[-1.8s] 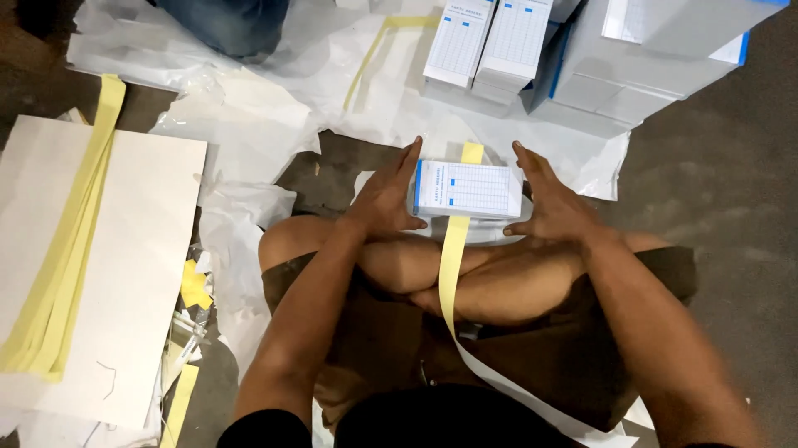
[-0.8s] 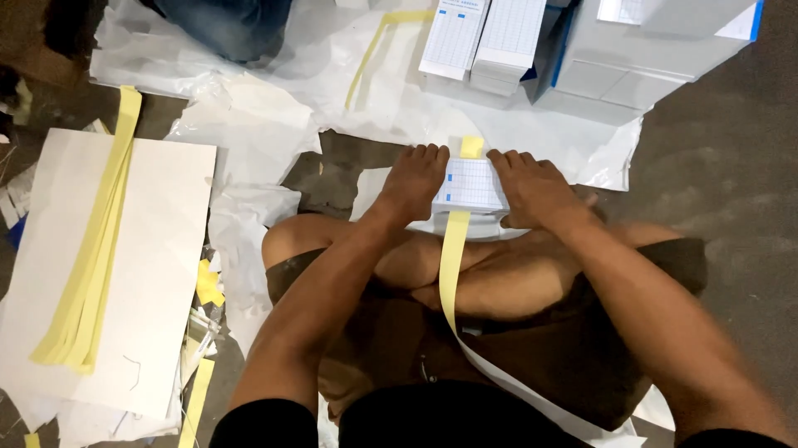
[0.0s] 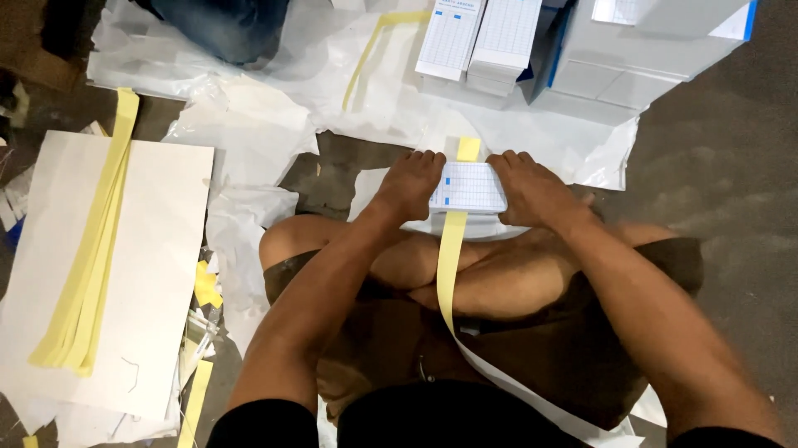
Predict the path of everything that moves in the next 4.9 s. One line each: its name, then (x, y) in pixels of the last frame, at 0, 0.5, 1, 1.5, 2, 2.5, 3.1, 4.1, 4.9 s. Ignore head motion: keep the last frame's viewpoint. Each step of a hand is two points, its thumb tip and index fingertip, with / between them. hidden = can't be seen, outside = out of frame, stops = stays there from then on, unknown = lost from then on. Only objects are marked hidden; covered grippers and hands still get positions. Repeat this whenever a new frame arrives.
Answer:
stack of white and blue cards: (468, 188) (463, 181) (470, 181) (472, 182) (477, 188) (472, 185) (477, 181) (477, 190) (485, 192)
left hand: (418, 199)/(436, 170) (389, 143)/(413, 166) (420, 144)/(444, 158) (422, 148)/(441, 161) (417, 152)/(436, 179) (428, 151)/(447, 171) (424, 216)/(414, 187) (429, 212)/(421, 216) (414, 214)/(398, 177)
right hand: (506, 216)/(492, 162) (518, 161)/(536, 156) (517, 161)/(510, 172) (526, 157)/(514, 168) (538, 162)/(515, 180) (534, 159)/(512, 176) (547, 208)/(547, 190) (514, 221)/(524, 219) (513, 247)/(520, 240)

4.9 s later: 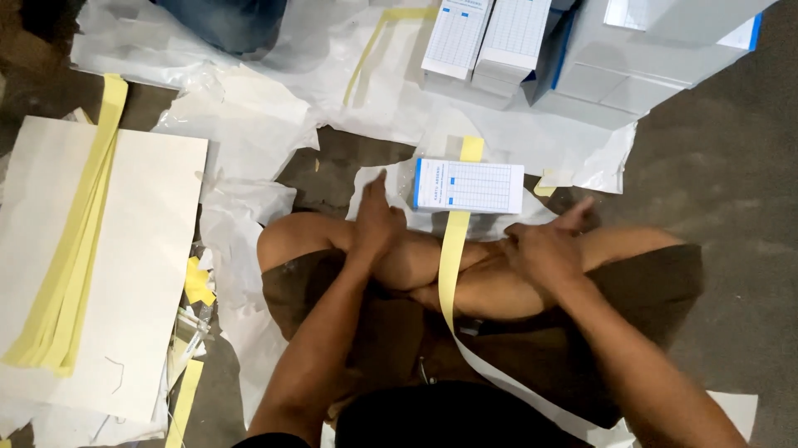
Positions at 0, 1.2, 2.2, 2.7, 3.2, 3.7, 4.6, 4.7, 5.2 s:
yellow adhesive paper strip: (453, 249) (453, 249) (462, 252) (464, 242) (467, 234) stops
left hand: (402, 209)/(387, 171) (433, 204)/(479, 146) (433, 201)/(471, 142) (433, 203)/(474, 143) (418, 228)/(445, 142) (416, 209)/(447, 148) (392, 158)/(427, 168) (399, 161)/(440, 173) (429, 218)/(415, 140)
right hand: (502, 245)/(508, 238) (480, 242)/(486, 233) (474, 147)/(472, 146) (475, 130)/(480, 132) (507, 234)/(499, 153) (504, 229)/(496, 160) (547, 162)/(530, 179) (542, 164)/(518, 181) (522, 231)/(521, 159)

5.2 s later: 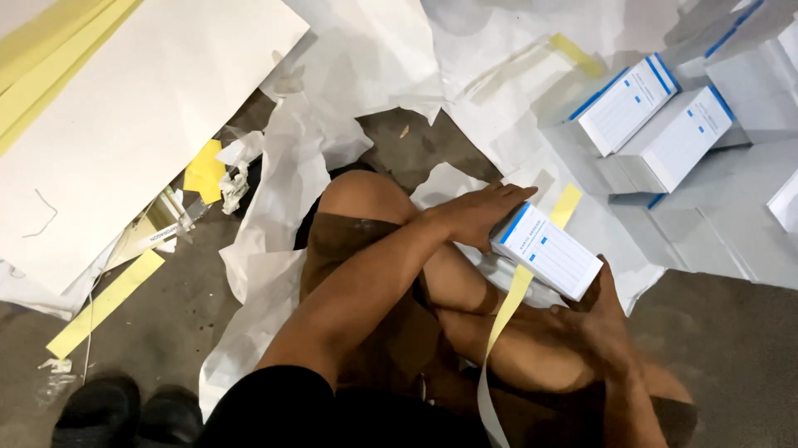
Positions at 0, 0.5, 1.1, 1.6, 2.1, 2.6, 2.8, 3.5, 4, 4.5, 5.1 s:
stack of white and blue cards: (549, 251) (545, 247) (546, 250) (553, 255) (559, 260) (561, 263) (563, 264) (548, 251) (553, 250) (571, 258) (571, 258)
yellow adhesive paper strip: (517, 285) (517, 285) (517, 285) (517, 285) (517, 285) (517, 285) (517, 285) (517, 285) (517, 285) (517, 285) (492, 279)
left hand: (488, 250)/(536, 183) (489, 249)/(532, 182) (490, 247)/(528, 195) (494, 248)/(545, 191) (482, 240)/(535, 194) (477, 242)/(531, 191) (477, 245)/(530, 188) (488, 181)/(482, 209) (500, 188)/(490, 212) (472, 199)/(464, 189) (533, 215)/(534, 187)
right hand: (558, 309)/(588, 252) (548, 292)/(618, 238) (549, 293)/(618, 238) (546, 299)/(612, 238) (544, 297)/(606, 240) (544, 300)/(610, 242) (542, 296)/(611, 243) (578, 261)/(546, 254) (569, 261)/(540, 253) (559, 309)/(557, 296) (482, 322)/(495, 310)

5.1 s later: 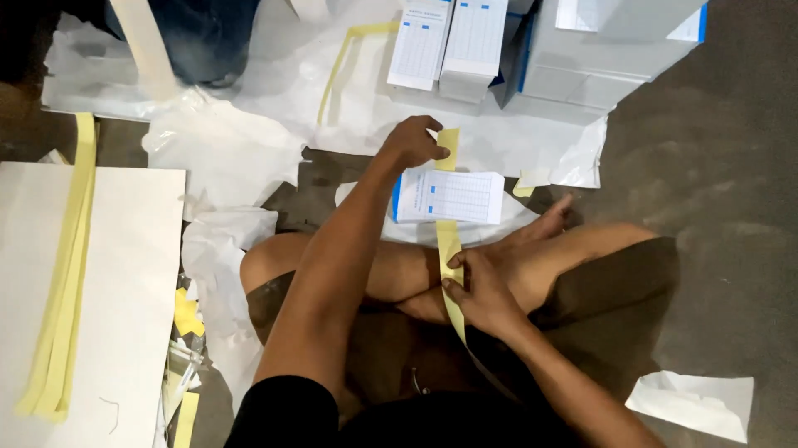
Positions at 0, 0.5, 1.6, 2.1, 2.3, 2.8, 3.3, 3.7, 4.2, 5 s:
stack of white and blue cards: (449, 197) (449, 197) (449, 197) (449, 197) (449, 197) (425, 205) (440, 204) (442, 203) (433, 205) (444, 204)
yellow adhesive paper strip: (448, 236) (455, 217) (445, 192) (449, 203) (451, 209) (439, 242) stops
long yellow and white strip offcut: hidden hidden hidden (519, 300) (499, 302) (506, 378) stops
left hand: (445, 156)/(434, 131) (438, 204)/(440, 199) (437, 198)/(440, 192) (439, 201)/(441, 195) (437, 203)/(438, 201) (389, 232)/(386, 157) (393, 224)/(406, 187) (393, 218)/(404, 191) (364, 198)/(383, 206) (378, 181)/(401, 196)
right hand: (446, 284)/(455, 265) (465, 226)/(461, 217) (460, 198)/(455, 194) (452, 194)/(453, 190) (495, 173)/(494, 172) (482, 249)/(482, 196) (483, 235)/(471, 174) (484, 232)/(470, 175) (480, 208)/(482, 194) (492, 198)/(480, 199)

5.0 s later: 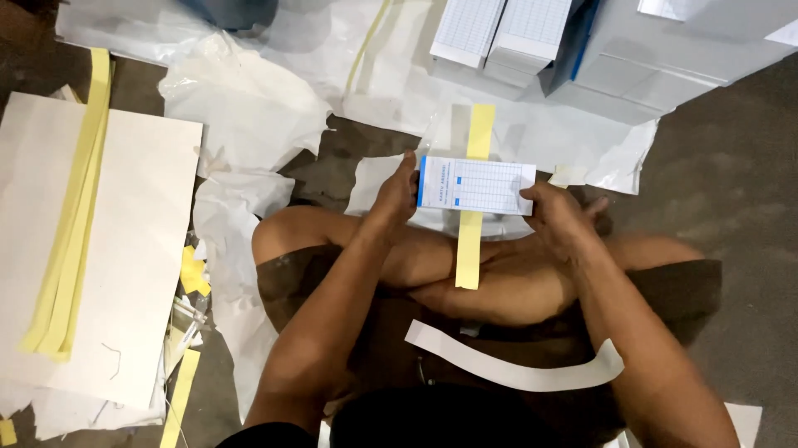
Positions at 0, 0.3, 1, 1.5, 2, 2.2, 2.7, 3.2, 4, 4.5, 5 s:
stack of white and blue cards: (478, 187) (483, 185) (487, 207) (483, 204) (487, 173) stops
yellow adhesive paper strip: (470, 229) (470, 229) (470, 229) (470, 229) (470, 229) (470, 229) (478, 221) (481, 213) (492, 205) stops
left hand: (411, 153)/(430, 171) (411, 157)/(430, 178) (420, 199)/(424, 203) (416, 192)/(417, 199) (382, 205)/(388, 197) (404, 233)/(405, 218) (440, 266)/(449, 241) (464, 233)/(460, 224) (466, 223)/(467, 220) stops
right hand: (529, 187)/(514, 186) (535, 191)/(522, 184) (556, 232)/(542, 244) (555, 238)/(543, 246) (568, 196)/(556, 193) (544, 253)/(538, 231) (495, 272)/(479, 252) (477, 230)/(478, 219) (476, 222)/(477, 215) stops

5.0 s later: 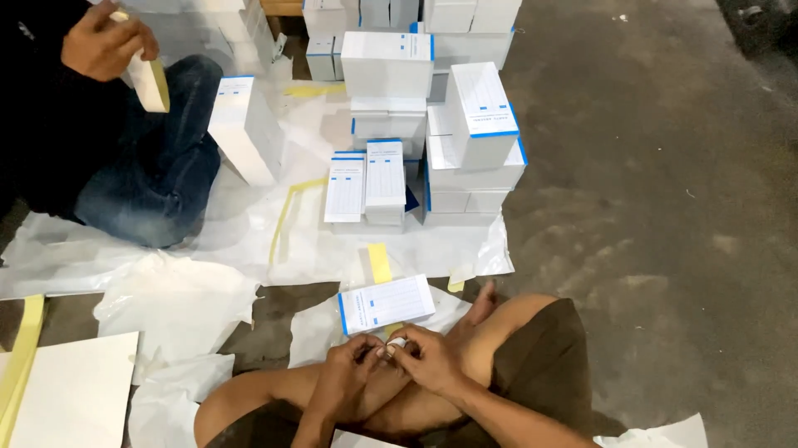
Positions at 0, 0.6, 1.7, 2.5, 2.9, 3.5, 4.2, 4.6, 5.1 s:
yellow adhesive paper strip: (393, 330) (380, 338) (374, 332) (369, 335) (370, 335) (366, 331) (369, 333) stops
small yellow backing paper scrap: hidden hidden hidden hidden hidden (393, 350) (401, 342) (441, 288) (396, 331)
left hand: (381, 351)/(382, 351) (376, 355)/(376, 350) (373, 351)/(373, 346) (369, 344)/(370, 345) (368, 340)/(364, 338) (375, 350)/(373, 342) (377, 356)/(372, 335) (374, 372)/(375, 342) (375, 381)/(377, 347)
right hand: (389, 347)/(388, 344) (391, 356)/(388, 350) (384, 349)/(382, 345) (400, 365)/(385, 355) (393, 356)/(388, 336) (385, 367)/(384, 347) (394, 343)/(397, 339) (450, 288)/(449, 271) (378, 264)/(383, 248)

